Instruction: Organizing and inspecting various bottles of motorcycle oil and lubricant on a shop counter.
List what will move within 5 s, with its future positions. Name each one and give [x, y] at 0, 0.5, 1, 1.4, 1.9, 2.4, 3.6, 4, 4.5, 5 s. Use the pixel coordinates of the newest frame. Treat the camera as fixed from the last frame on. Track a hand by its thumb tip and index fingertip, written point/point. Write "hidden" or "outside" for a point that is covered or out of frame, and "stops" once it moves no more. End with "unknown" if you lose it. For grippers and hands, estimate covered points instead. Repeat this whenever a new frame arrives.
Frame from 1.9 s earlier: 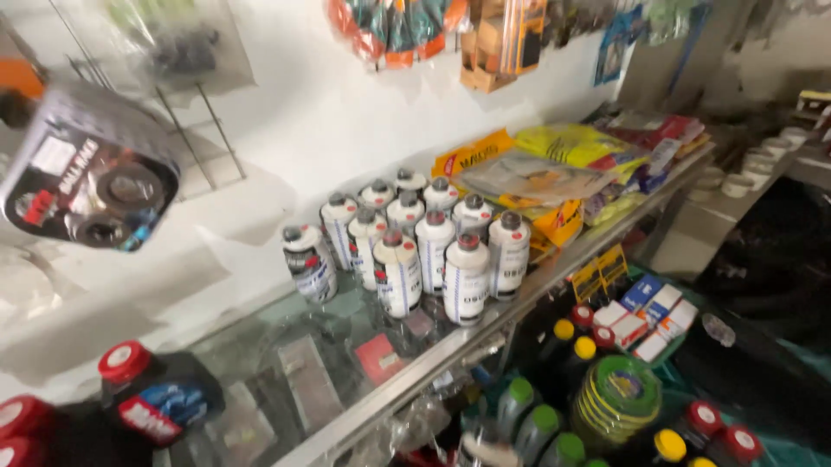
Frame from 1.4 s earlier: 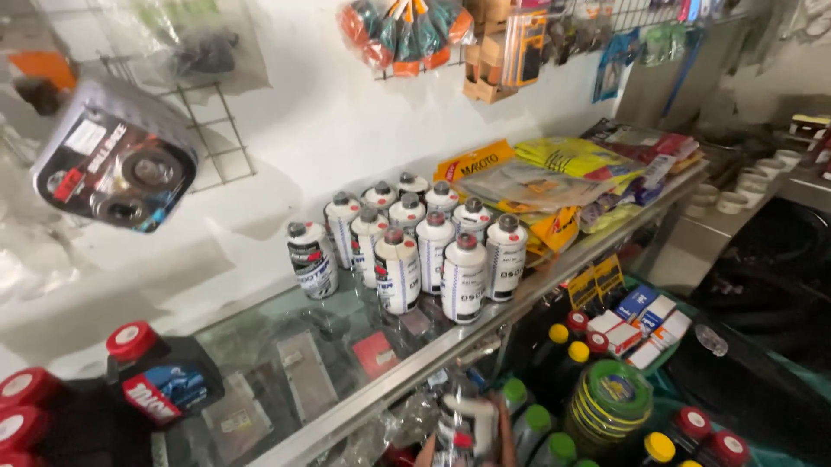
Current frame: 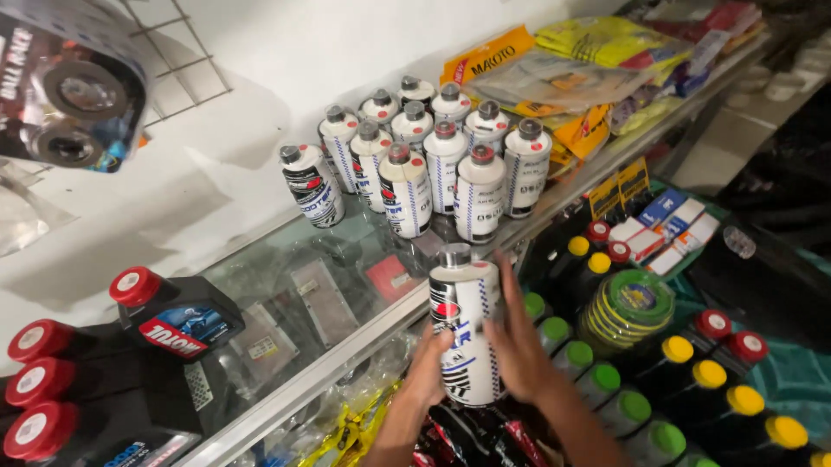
white scooter oil bottle with grey cap: [466, 327] [452, 323] [437, 311] [448, 329] [461, 338] [454, 332] [448, 331] [430, 323] [456, 325] [427, 302]
small grey wiping cloth: hidden [486, 342] [472, 359] hidden hidden hidden hidden [449, 343] hidden hidden
left hand: [449, 339]/[459, 315] [430, 327]/[446, 308] [413, 312]/[441, 304] [436, 323]/[430, 309] [444, 342]/[450, 320] [429, 340]/[450, 325] [433, 337]/[440, 319] [424, 329]/[430, 310] [440, 326]/[447, 308] [436, 319]/[417, 287]
right hand: [484, 322]/[500, 261] [479, 373]/[491, 311] [460, 390]/[449, 341] [446, 324]/[439, 270] [450, 296]/[457, 246] [463, 318]/[476, 265] [461, 336]/[471, 281] [441, 357]/[439, 293] [451, 295]/[452, 242] [496, 330]/[461, 307]

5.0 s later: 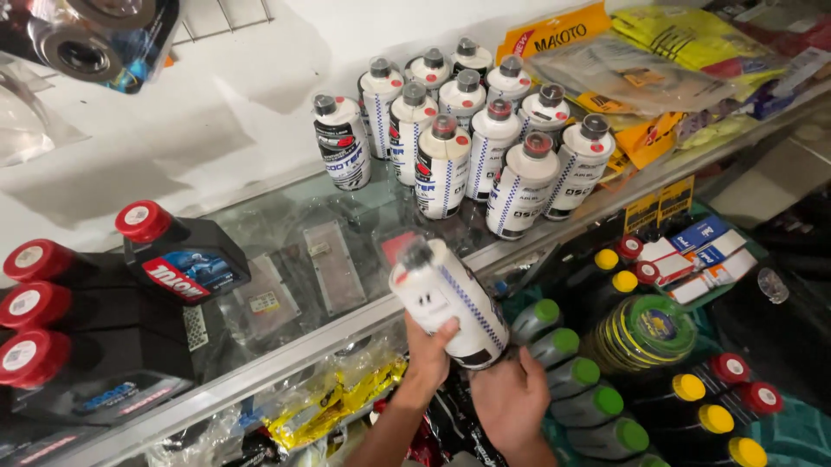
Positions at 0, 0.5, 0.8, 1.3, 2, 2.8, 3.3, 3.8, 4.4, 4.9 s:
white scooter oil bottle with grey cap: [448, 305] [459, 340] [453, 341] [450, 335] [449, 342] [471, 372] [476, 376] [465, 277] [456, 205] [461, 194]
small grey wiping cloth: hidden hidden [487, 309] [484, 313] [476, 314] [523, 326] [478, 327] [516, 327] hidden hidden
left hand: [456, 325]/[440, 286] [481, 374]/[457, 297] [478, 384]/[452, 307] [479, 373]/[442, 298] [474, 388]/[441, 307] [474, 408]/[470, 327] [485, 420]/[475, 338] [498, 317]/[445, 250] [481, 247]/[426, 208] [461, 229]/[436, 208]
right hand: [519, 350]/[486, 319] [487, 354]/[493, 283] [473, 333]/[504, 268] [449, 399]/[468, 369] [475, 416]/[498, 389] [513, 347]/[530, 281] [507, 359]/[508, 340] [509, 299]/[519, 263] [440, 238]/[485, 184] [441, 231]/[493, 180]

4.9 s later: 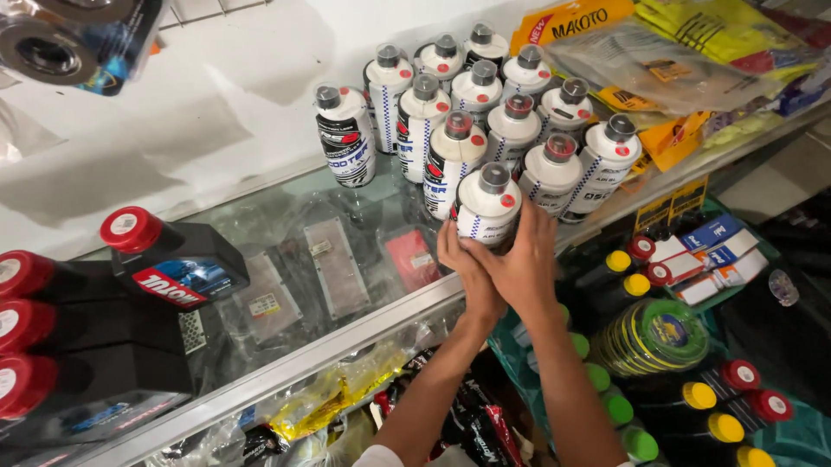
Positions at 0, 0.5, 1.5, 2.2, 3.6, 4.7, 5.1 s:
white scooter oil bottle with grey cap: [487, 210] [487, 208] [475, 217] [479, 228] stops
white scooter oil bottle with reddish cap: [453, 162] [453, 162] [441, 176] [394, 194] [394, 323] [422, 359] [416, 341]
left hand: [478, 240]/[452, 217] [499, 255]/[451, 215] [501, 261]/[450, 216] [460, 283]/[432, 253] [405, 317]/[390, 302] [403, 367]/[427, 330] [385, 344]/[413, 327]
right hand: [459, 244]/[517, 190] [465, 241]/[517, 185] [430, 183]/[460, 121] [363, 202]/[402, 140] [393, 323]/[394, 269] [424, 408]/[439, 303] outside/[435, 401]

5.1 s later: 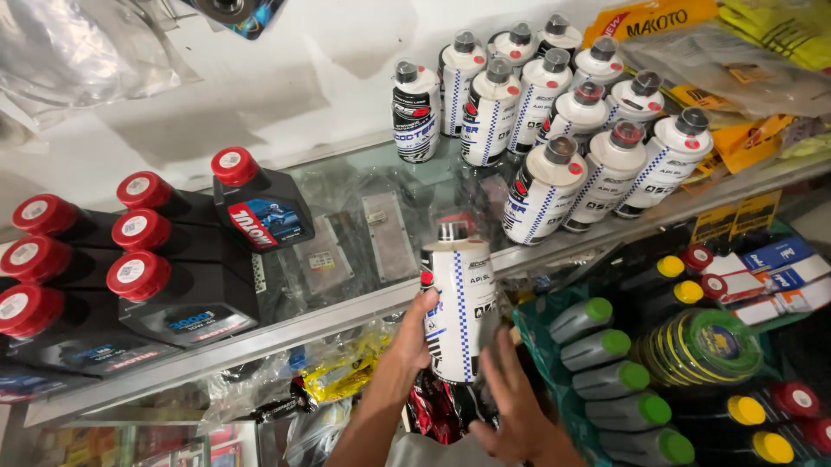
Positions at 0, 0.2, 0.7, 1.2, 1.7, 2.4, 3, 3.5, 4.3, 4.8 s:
white scooter oil bottle with reddish cap: [458, 305] [475, 314] [475, 312] [470, 303] [465, 297] [466, 297] [464, 301] [454, 300] [465, 314] [469, 304]
small grey wiping cloth: hidden hidden hidden hidden [495, 336] [491, 334] [488, 333] [472, 371] [484, 311] [504, 377]
left hand: [433, 297]/[458, 290] [448, 300]/[473, 298] [448, 301]/[473, 293] [443, 290]/[472, 283] [439, 286]/[461, 277] [441, 291]/[461, 284] [448, 295]/[454, 276] [432, 296]/[442, 276] [447, 312]/[457, 281] [435, 296]/[466, 287]
right hand: [468, 417]/[480, 345] [489, 346]/[503, 261] [499, 365]/[508, 282] [490, 378]/[505, 299] [485, 396]/[480, 322] [496, 355]/[498, 279] [479, 351]/[481, 285] [468, 390]/[475, 324] [479, 339]/[496, 268] [493, 389]/[508, 312]

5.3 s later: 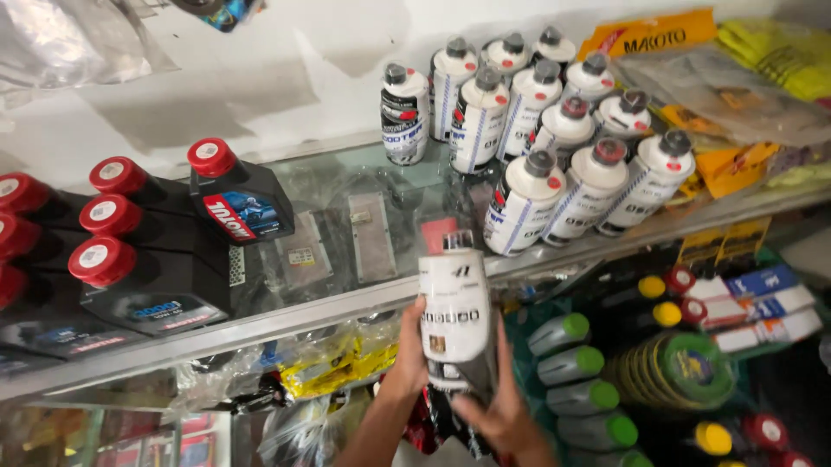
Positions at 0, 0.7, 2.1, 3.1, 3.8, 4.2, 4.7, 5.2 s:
white scooter oil bottle with reddish cap: [456, 313] [495, 345] [464, 362] [467, 351] [460, 360] [435, 332] [450, 350] [460, 393]
small grey wiping cloth: [478, 374] [526, 357] [490, 318] [518, 348] [507, 301] [493, 379] [527, 338] [487, 337]
left hand: [423, 307]/[456, 296] [512, 370]/[470, 295] [436, 355]/[451, 327] [480, 375]/[445, 298] [449, 375]/[451, 325] [453, 372]/[418, 289] [459, 406]/[432, 305] [457, 440]/[459, 336]
right hand: [456, 400]/[491, 318] [527, 380]/[527, 335] [490, 331]/[496, 269] [489, 368]/[509, 303] [495, 333]/[478, 298] [479, 389]/[460, 351] [514, 365]/[497, 321] [493, 431]/[436, 327]

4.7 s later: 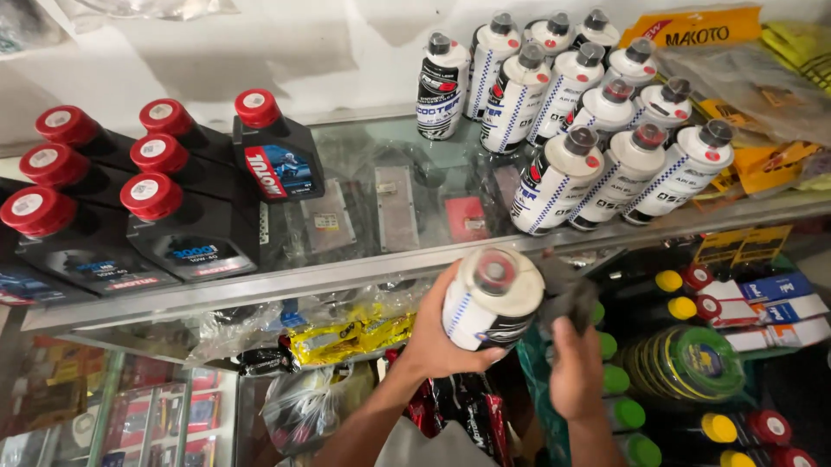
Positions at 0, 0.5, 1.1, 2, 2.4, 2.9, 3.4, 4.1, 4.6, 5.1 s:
white scooter oil bottle with reddish cap: [491, 301] [499, 339] [482, 307] [479, 306] [483, 265] [480, 185] [489, 154] [510, 149] [516, 136] [530, 128]
small grey wiping cloth: [566, 298] [536, 284] [499, 335] [515, 307] [538, 252] [518, 189] [497, 164] [582, 67] [576, 136] [593, 127]
left hand: [495, 352]/[477, 258] [487, 384]/[496, 293] [494, 355]/[462, 270] [490, 351]/[475, 274] [484, 312]/[478, 234] [455, 217]/[468, 158] [490, 206]/[468, 141] [492, 190]/[504, 126] [539, 204]/[483, 114] [525, 167]/[501, 109]
right hand: [551, 321]/[537, 282] [536, 366]/[484, 275] [461, 343]/[516, 291] [495, 311]/[505, 272] [526, 271]/[524, 225] [451, 209]/[515, 150] [452, 165]/[528, 137] [583, 94]/[568, 46] [561, 195]/[584, 116] [572, 183]/[602, 103]

